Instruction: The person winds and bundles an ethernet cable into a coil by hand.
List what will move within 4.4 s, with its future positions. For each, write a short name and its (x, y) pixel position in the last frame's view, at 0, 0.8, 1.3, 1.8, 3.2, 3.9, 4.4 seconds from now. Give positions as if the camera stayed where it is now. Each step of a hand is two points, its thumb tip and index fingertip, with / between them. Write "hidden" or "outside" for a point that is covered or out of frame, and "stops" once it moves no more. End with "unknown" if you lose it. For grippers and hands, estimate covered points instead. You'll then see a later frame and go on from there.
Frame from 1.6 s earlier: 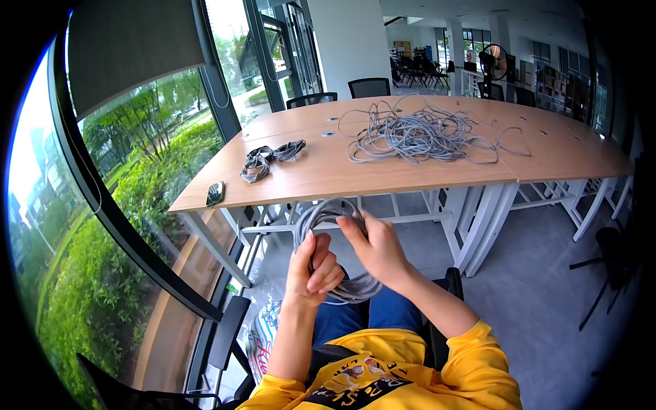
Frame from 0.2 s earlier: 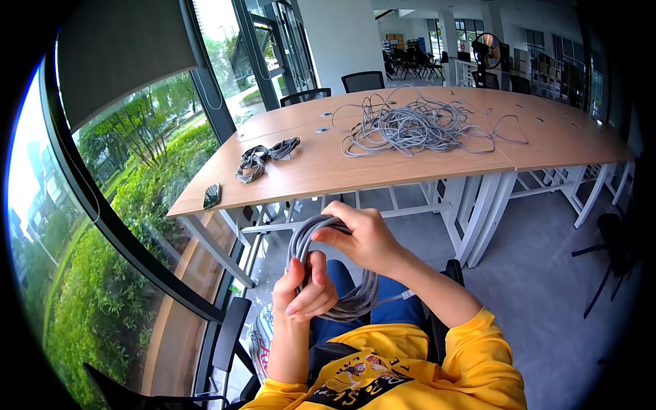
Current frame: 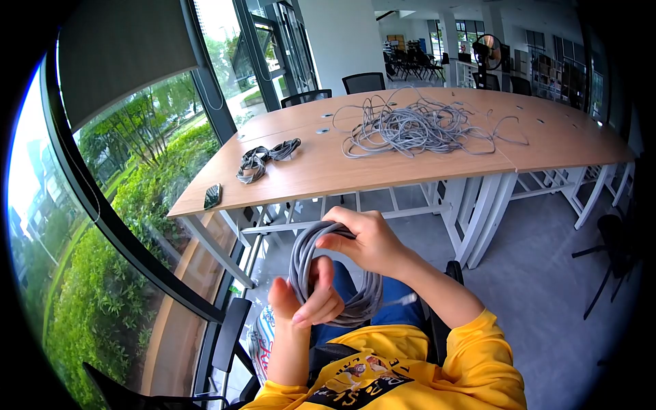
gray ethernet cable: (335, 273) (344, 274) (307, 252) (275, 234) (337, 271) (337, 275) (344, 269)
left hand: (270, 269)/(320, 286) (289, 272)/(322, 289) (245, 285)/(277, 299) (209, 228)/(227, 230) (291, 279)/(338, 284) (294, 295)/(345, 269) (339, 273)/(332, 283)
right hand: (317, 244)/(325, 228) (319, 266)/(321, 235) (345, 234)/(335, 184) (329, 301)/(347, 286) (361, 228)/(370, 224) (344, 255)/(349, 254) (341, 242)/(350, 242)

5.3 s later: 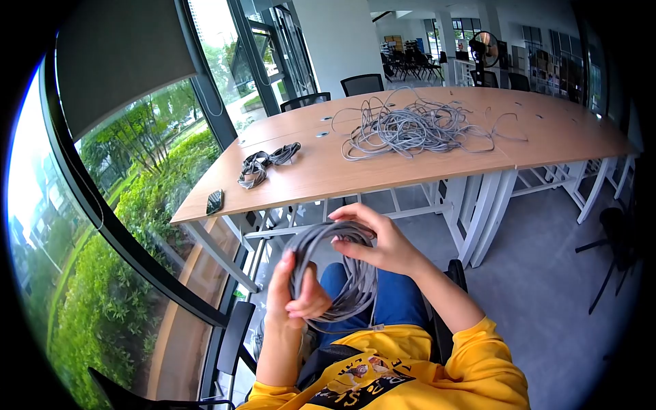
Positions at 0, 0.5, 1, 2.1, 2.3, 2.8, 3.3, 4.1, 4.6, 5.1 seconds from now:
gray ethernet cable: (330, 272) (249, 257) (247, 241) (267, 237) (309, 256) (313, 260) (320, 265) (332, 266) (332, 260) (336, 263)
left hand: (278, 251)/(301, 297) (184, 266)/(204, 220) (256, 245)/(225, 215) (298, 244)/(300, 248) (310, 254)/(320, 263) (284, 245)/(302, 260) (269, 237)/(294, 272) (290, 251)/(289, 274) (311, 237)/(308, 251) (325, 247)/(319, 249)
right hand: (342, 241)/(335, 225) (360, 237)/(360, 236) (356, 266)/(346, 256) (330, 245)/(340, 240) (326, 224)/(339, 218) (331, 217)/(339, 211) (338, 209)/(351, 217) (328, 247)/(333, 239) (336, 232)/(339, 231) (333, 232)/(339, 211)

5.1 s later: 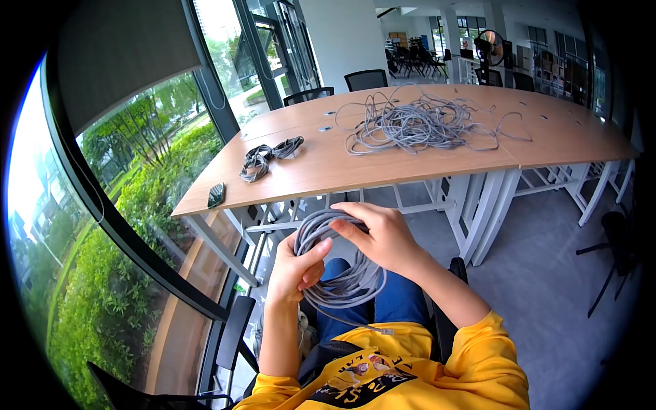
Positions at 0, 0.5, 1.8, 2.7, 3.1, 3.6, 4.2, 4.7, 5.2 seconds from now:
gray ethernet cable: (339, 259) (338, 260) (319, 253) (328, 252) (342, 260) (339, 266) (346, 236) (333, 241) (346, 254)
left hand: (328, 242)/(322, 245) (331, 251)/(321, 245) (264, 249)/(309, 233) (317, 244)/(306, 214) (335, 254)/(333, 252) (334, 249)/(331, 253) (335, 245)/(332, 243) (313, 227)/(309, 242) (332, 241)/(323, 249)
right hand: (337, 227)/(343, 206) (332, 227)/(344, 205) (330, 233)/(335, 233) (348, 241)/(348, 229) (347, 239)/(345, 231) (338, 246)/(338, 238) (360, 199)/(360, 206) (351, 219)/(353, 222) (351, 220)/(361, 209)

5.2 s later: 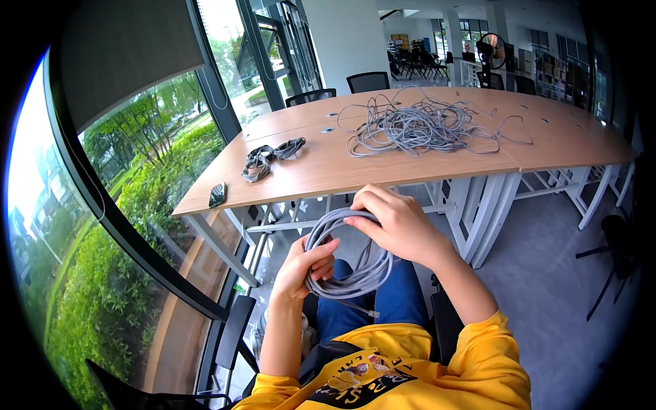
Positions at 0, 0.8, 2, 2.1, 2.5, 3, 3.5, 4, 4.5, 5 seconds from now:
gray ethernet cable: (347, 254) (350, 250) (339, 232) (334, 236) (329, 241) (335, 236) (321, 234) (343, 275) (336, 269) (352, 263)
left hand: (334, 241)/(325, 249) (336, 238)/(327, 253) (322, 235)/(322, 231) (318, 231)/(321, 231) (309, 231)/(313, 238) (308, 235)/(316, 245) (262, 228)/(281, 230) (263, 220)/(272, 238) (269, 214)/(289, 231) (287, 233)/(310, 245)
right hand: (354, 220)/(363, 210) (361, 210)/(366, 204) (354, 213)/(356, 207) (350, 218)/(354, 209) (346, 221)/(348, 215) (354, 215)/(354, 211) (412, 199)/(408, 194) (438, 230)/(434, 215) (342, 252)/(347, 248) (327, 213)/(344, 196)

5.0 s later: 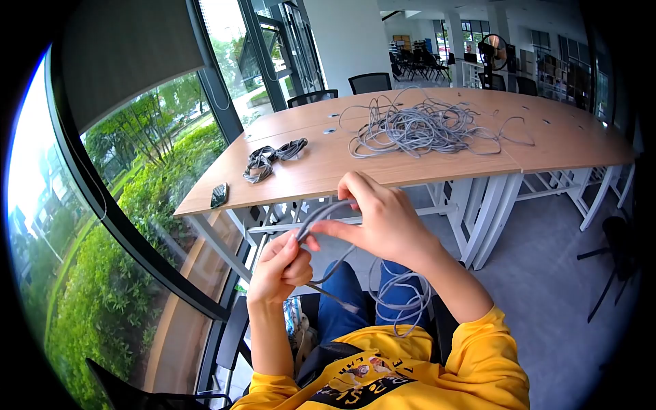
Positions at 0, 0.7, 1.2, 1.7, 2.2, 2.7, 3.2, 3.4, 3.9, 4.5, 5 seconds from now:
gray ethernet cable: (354, 264) (352, 293) (346, 258) (346, 262) (340, 256) (347, 264) (331, 262) (309, 251) (274, 233) (298, 222) (337, 259)
left hand: (289, 234)/(312, 247) (298, 242)/(338, 225) (288, 226)/(308, 238) (292, 248)/(321, 249) (307, 223)/(317, 256) (294, 243)/(299, 276) (273, 249)/(279, 284) (239, 241)/(249, 272) (225, 238)/(245, 264) (320, 230)/(321, 242) (291, 231)/(290, 261)
right hand: (329, 215)/(345, 197) (320, 237)/(324, 237) (342, 216)/(349, 218) (342, 211)/(345, 224) (329, 231)/(327, 250) (355, 199)/(365, 229) (355, 221)/(361, 236) (356, 222)/(359, 239) (353, 236)/(364, 236) (336, 262)/(341, 257) (329, 231)/(345, 226)

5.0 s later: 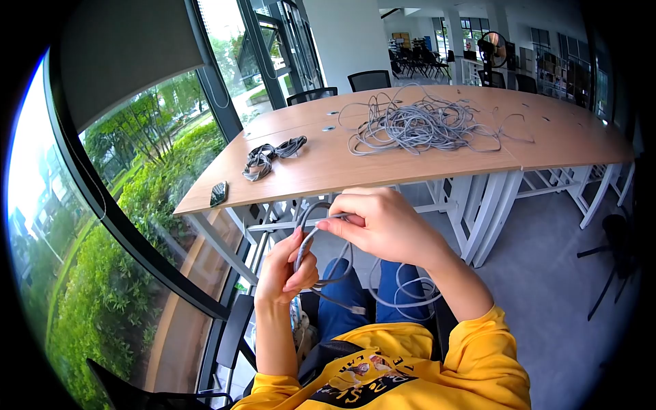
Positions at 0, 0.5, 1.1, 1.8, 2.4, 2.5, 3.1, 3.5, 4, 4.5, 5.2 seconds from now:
gray ethernet cable: (336, 256) (342, 263) (347, 268) (349, 268) (347, 268) (347, 268) (351, 266) (342, 258) (344, 258) (326, 248) (310, 246)
left hand: (290, 228)/(289, 258) (281, 234)/(280, 263) (285, 236)/(288, 264) (284, 243)/(287, 269) (280, 233)/(291, 254) (283, 233)/(301, 254) (297, 238)/(302, 267) (284, 238)/(286, 269) (285, 242)/(309, 266) (270, 247)/(301, 213) (244, 239)/(273, 209)
right hand: (328, 228)/(344, 223) (344, 240)/(344, 224) (349, 210)/(366, 240) (349, 214)/(356, 240) (347, 218)/(359, 247) (349, 217)/(359, 245) (342, 219)/(352, 237) (361, 193)/(365, 234) (359, 196)/(367, 232) (348, 210)/(347, 233) (339, 241)/(340, 240)

